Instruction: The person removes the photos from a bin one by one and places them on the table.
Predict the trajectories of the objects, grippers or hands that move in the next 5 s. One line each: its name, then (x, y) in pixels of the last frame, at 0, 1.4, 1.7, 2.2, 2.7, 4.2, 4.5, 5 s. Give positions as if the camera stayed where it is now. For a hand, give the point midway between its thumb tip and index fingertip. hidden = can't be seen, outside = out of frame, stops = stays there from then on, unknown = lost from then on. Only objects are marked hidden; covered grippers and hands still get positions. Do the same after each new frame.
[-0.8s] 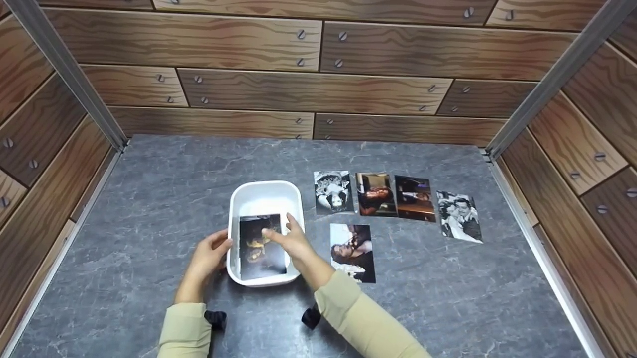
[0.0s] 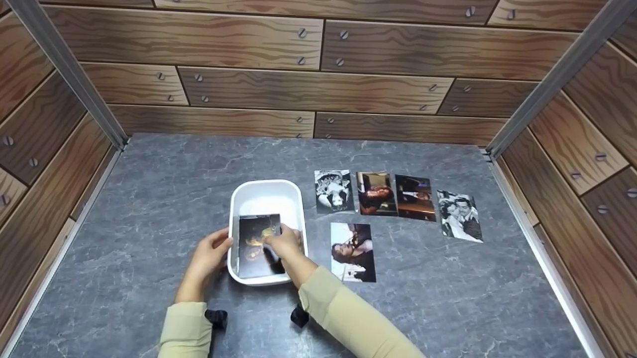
dark photo with golden figures: (261, 246) (318, 207) (355, 214) (395, 246) (400, 252) stops
right hand: (283, 236) (339, 203) (379, 211) (414, 242) (421, 249) (318, 206) (286, 224) (283, 235)

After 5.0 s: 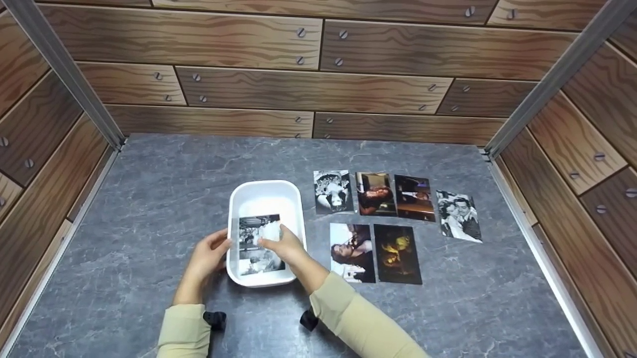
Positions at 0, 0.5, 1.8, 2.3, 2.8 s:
black-and-white photo with white dress: (261, 245) (259, 244) (377, 210) (448, 244) (448, 259)
right hand: (282, 236) (287, 234) (400, 214) (466, 246) (464, 261)

